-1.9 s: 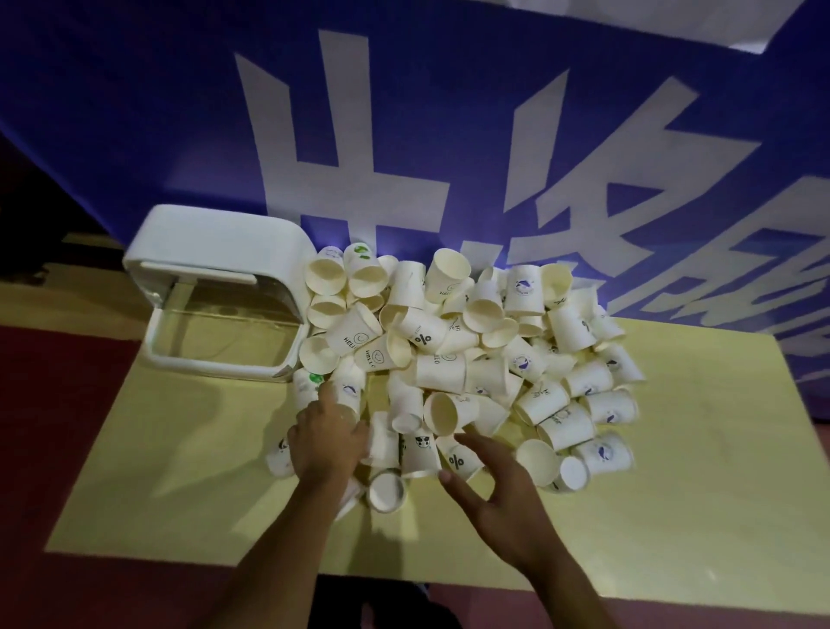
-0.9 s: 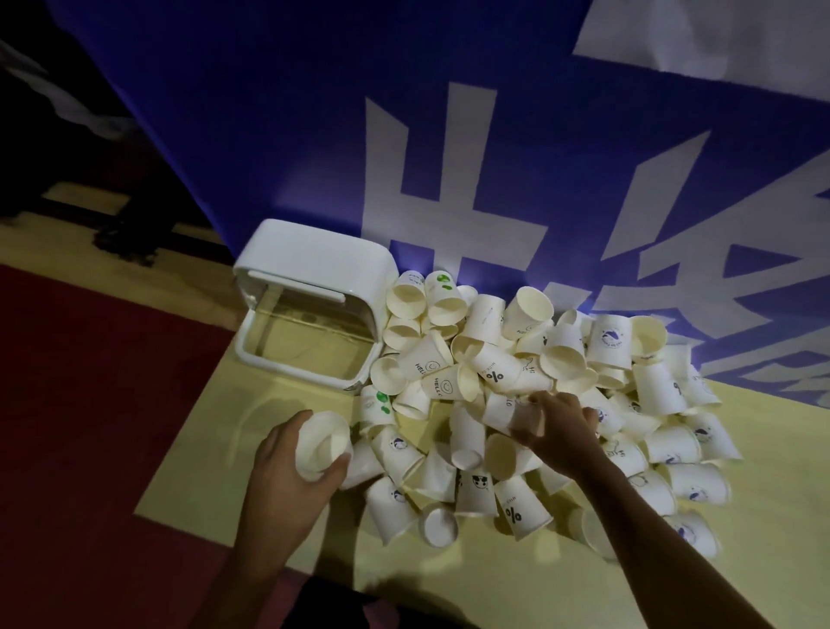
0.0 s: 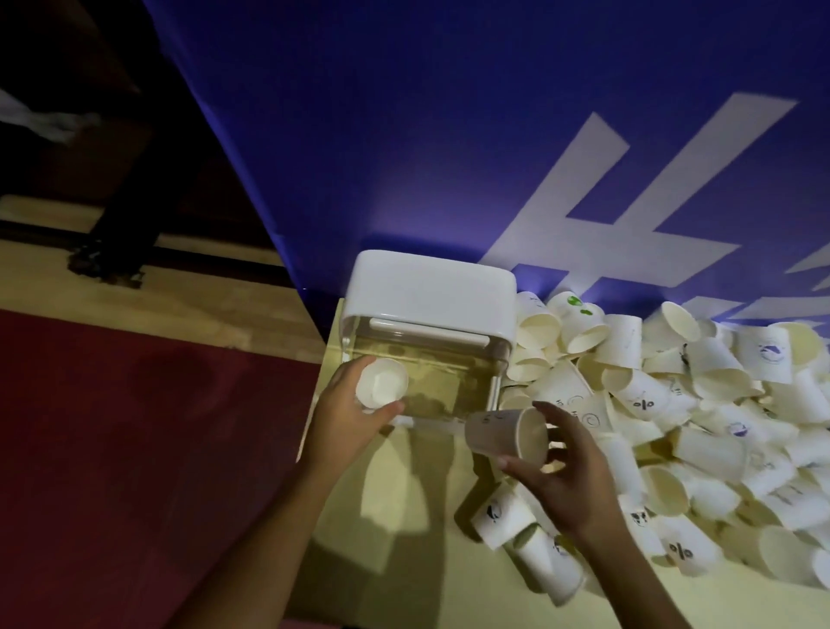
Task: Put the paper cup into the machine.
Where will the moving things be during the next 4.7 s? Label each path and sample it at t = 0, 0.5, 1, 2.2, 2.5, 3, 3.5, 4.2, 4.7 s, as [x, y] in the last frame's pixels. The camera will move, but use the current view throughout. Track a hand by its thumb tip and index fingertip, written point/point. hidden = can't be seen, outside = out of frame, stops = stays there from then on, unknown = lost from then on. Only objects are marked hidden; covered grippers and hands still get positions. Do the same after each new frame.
white paper cup with line drawing: [506, 434] [428, 395] [381, 380] [378, 388] [378, 388] [378, 388] [378, 388] hidden hidden
white paper cup with green print: [578, 322] [578, 322] [578, 322] [578, 322] [587, 330] [646, 348] [620, 400] [379, 393] [378, 386]
white paper cup with blue logo: [717, 368] [717, 368] [717, 368] [717, 368] [717, 368] [722, 363] [732, 381] [498, 417] [459, 400]
left hand: [402, 408]/[377, 363] [396, 418]/[386, 370] [356, 370]/[363, 358] [581, 389]/[582, 342] [570, 352]/[611, 314] [688, 381]/[655, 325] [664, 431]/[619, 374] [405, 419]/[371, 369] [393, 409]/[375, 367]
right hand: [494, 471]/[529, 405] [401, 422]/[440, 365] [351, 407]/[385, 356] [571, 480]/[568, 471] [663, 488]/[658, 478] [735, 365]/[751, 386] [731, 388]/[782, 382] [481, 439]/[516, 394] [436, 418]/[470, 376]

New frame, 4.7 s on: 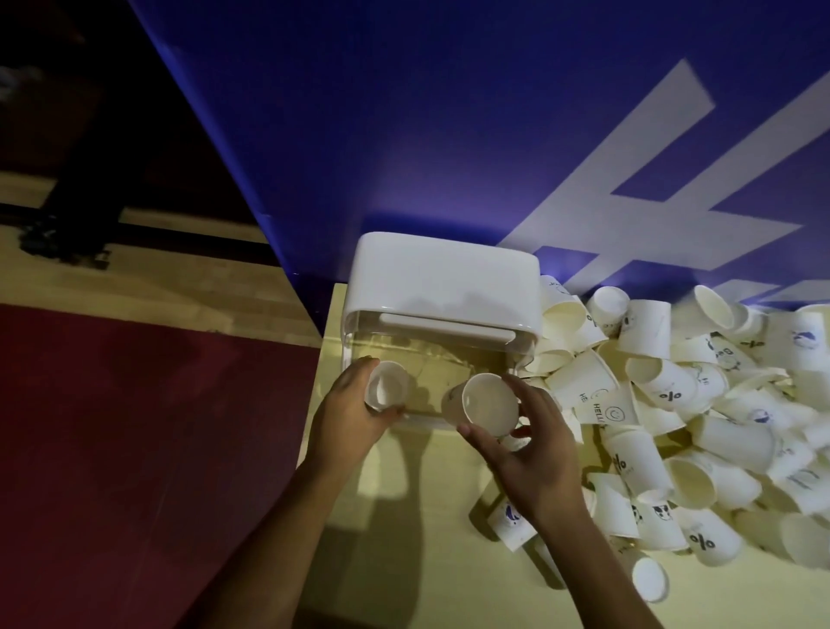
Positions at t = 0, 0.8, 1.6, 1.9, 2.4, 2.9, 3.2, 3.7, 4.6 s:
white paper cup with blue logo: [482, 405] [384, 385] [381, 385] [381, 385] [381, 385] [381, 385] [381, 385] [381, 385] hidden
white paper cup: [703, 313] [703, 313] [703, 313] [703, 315] [705, 314] [676, 377] [624, 388] [423, 418] [390, 380]
white paper cup with blue logo: [796, 340] [796, 340] [796, 340] [796, 340] [796, 340] [821, 349] [786, 372] [537, 421] [452, 397]
left hand: [405, 411]/[382, 364] [359, 390]/[368, 362] [670, 408]/[659, 370] [751, 350]/[713, 287] [779, 335]/[724, 286] [759, 411]/[712, 359] [700, 423]/[664, 368] [468, 453]/[418, 397] [411, 400]/[384, 357]
right hand: [462, 428]/[497, 378] [370, 405]/[395, 353] [650, 483]/[644, 480] [751, 491]/[744, 479] [826, 393]/outside [818, 364]/outside [802, 404]/outside [535, 448]/[558, 389] [435, 418]/[474, 365]

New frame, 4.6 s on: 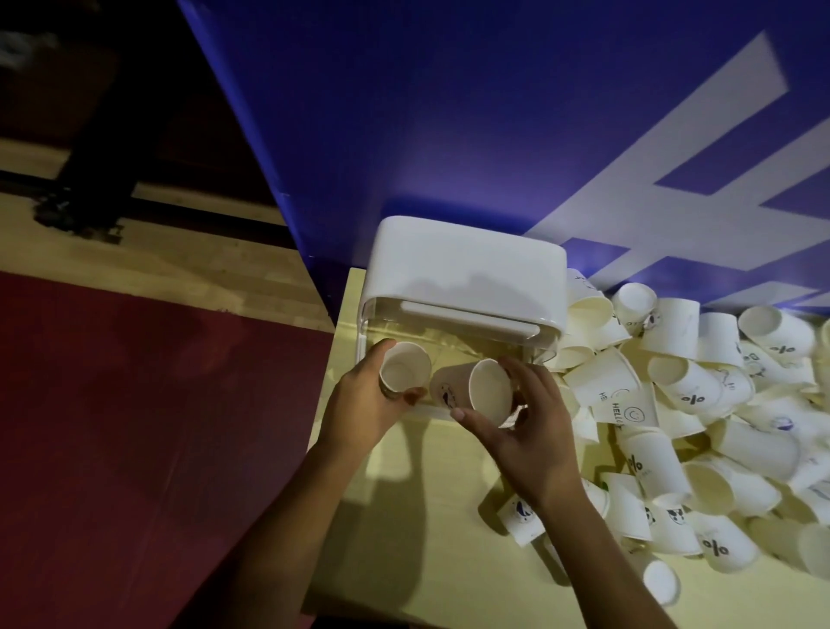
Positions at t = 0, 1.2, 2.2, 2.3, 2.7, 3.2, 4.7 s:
white paper cup with blue logo: [472, 390] [397, 371] [416, 374] [416, 374] [416, 374] [416, 374] hidden
white paper cup with faint lettering: [672, 327] [672, 327] [677, 326] [686, 321] [715, 359] [659, 381] [384, 370]
white paper cup with blue logo: [782, 418] [782, 418] [782, 418] [782, 418] [769, 396] outside [423, 372]
left hand: [427, 391]/[401, 346] [380, 373]/[385, 341] [713, 353]/[670, 323] [722, 349]/[681, 317] [764, 384]/[731, 324] [739, 412]/[674, 347] [386, 403]/[374, 347]
right hand: [455, 412]/[496, 359] [383, 394]/[416, 330] [827, 472]/[825, 455] outside [774, 378]/[789, 391] outside [398, 399]/[435, 337]

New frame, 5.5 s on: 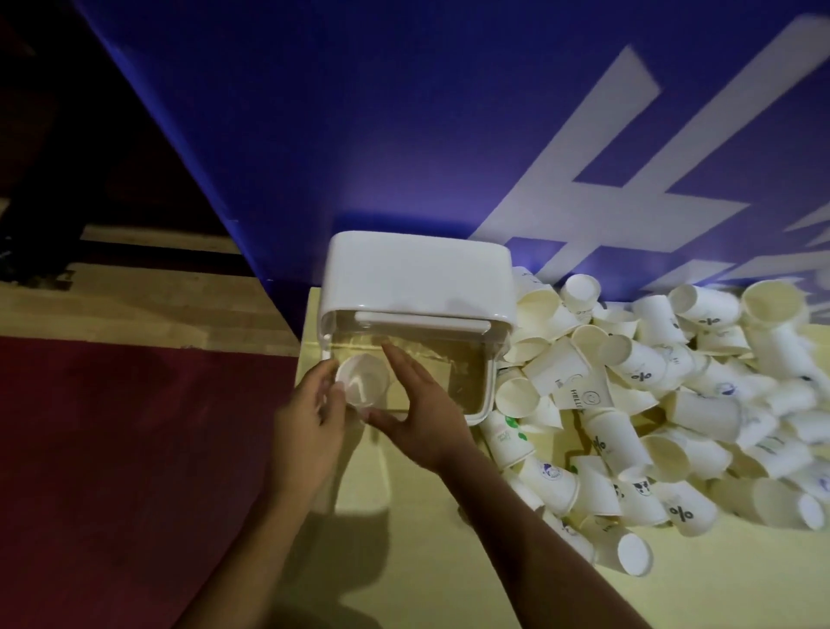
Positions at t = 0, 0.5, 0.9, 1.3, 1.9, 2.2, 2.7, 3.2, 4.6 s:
white paper cup with percent sign: [634, 362] [634, 362] [642, 370] [722, 340] [733, 330] [715, 338] [497, 411] [355, 378] hidden
paper cup with cream interior: [772, 306] [772, 306] [772, 306] [776, 303] [759, 305] [822, 312] [639, 370] [483, 400] [362, 379]
left hand: [338, 387]/[340, 361] [660, 383]/[644, 336] [648, 382]/[657, 340] [760, 353]/[719, 310] [777, 346]/[714, 303] [756, 354]/[699, 310] [531, 442]/[483, 380] [381, 407]/[345, 354] [348, 386]/[346, 359]
right hand: [362, 408]/[388, 340] [671, 450]/[670, 435] [781, 442]/[777, 429] [765, 333]/[808, 299] [743, 326]/[772, 285] [798, 324]/outside [624, 398]/[646, 347] [477, 439]/[509, 379] [360, 404]/[382, 336]

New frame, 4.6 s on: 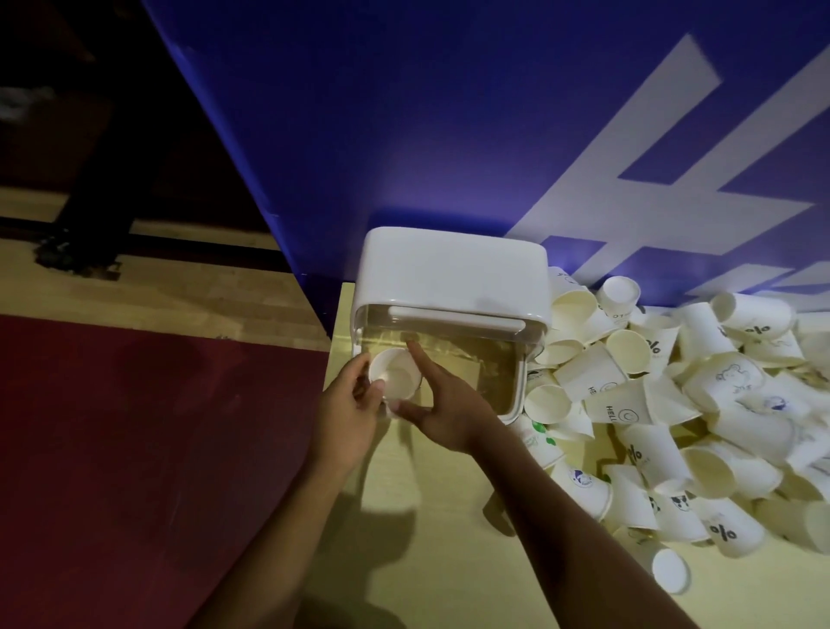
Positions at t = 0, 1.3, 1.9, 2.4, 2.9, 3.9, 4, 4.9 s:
paper cup with cream interior: [394, 374] hidden hidden hidden [429, 380] hidden hidden hidden
white paper cup with rabbit drawing: [724, 381] [776, 377] [822, 362] [783, 377] [481, 419] [392, 376] [378, 375] hidden
white paper cup with small dark print: outside outside outside outside [610, 399] [443, 376] [419, 374] [397, 374]
left hand: [380, 380]/[377, 353] [813, 394]/[762, 343] outside/[808, 341] outside/[778, 348] [518, 456]/[475, 387] [414, 409]/[381, 337] [398, 406]/[368, 338] [378, 386]/[371, 358]
right hand: [390, 399]/[414, 333] outside outside outside [607, 440]/[634, 369] [426, 409]/[466, 347] [398, 404]/[434, 342] [398, 409]/[430, 336]

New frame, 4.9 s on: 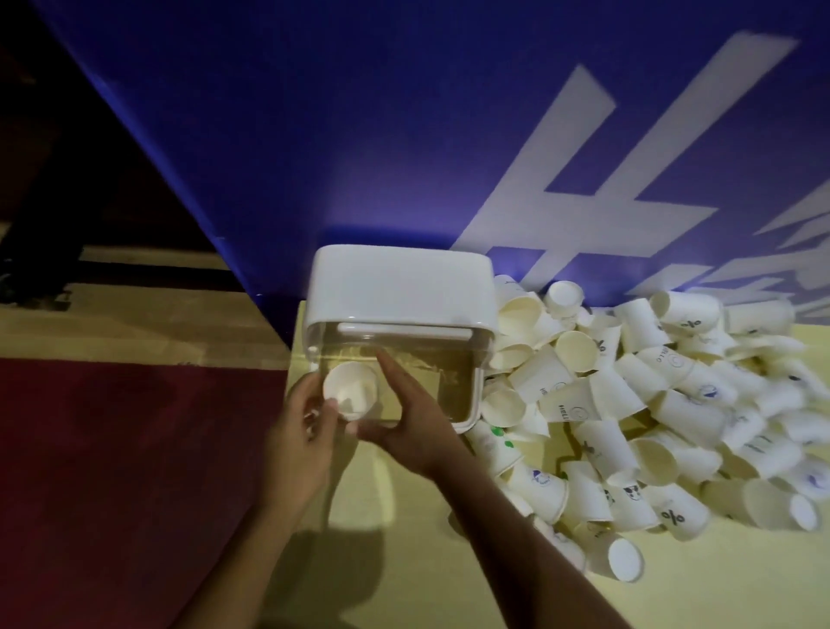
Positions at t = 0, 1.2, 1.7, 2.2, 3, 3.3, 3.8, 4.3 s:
white paper cup with percent sign: [686, 311] [699, 316] [767, 329] [682, 358] [331, 393] [343, 376] [346, 391] [324, 397]
white paper cup: [759, 318] [759, 318] [754, 315] [814, 334] [453, 411] [442, 406] [420, 391] [350, 386]
left hand: [330, 403]/[322, 375] [704, 334]/[707, 295] [799, 354]/[753, 309] [716, 388]/[665, 331] [364, 418]/[319, 362] [361, 402]/[326, 348] [366, 409]/[337, 366] [340, 422]/[313, 369]
right hand: [349, 425]/[380, 349] outside/[829, 397] [765, 317]/[777, 310] [817, 344]/outside [445, 443]/[477, 376] [428, 434]/[466, 377] [402, 416]/[439, 359] [328, 413]/[356, 353]

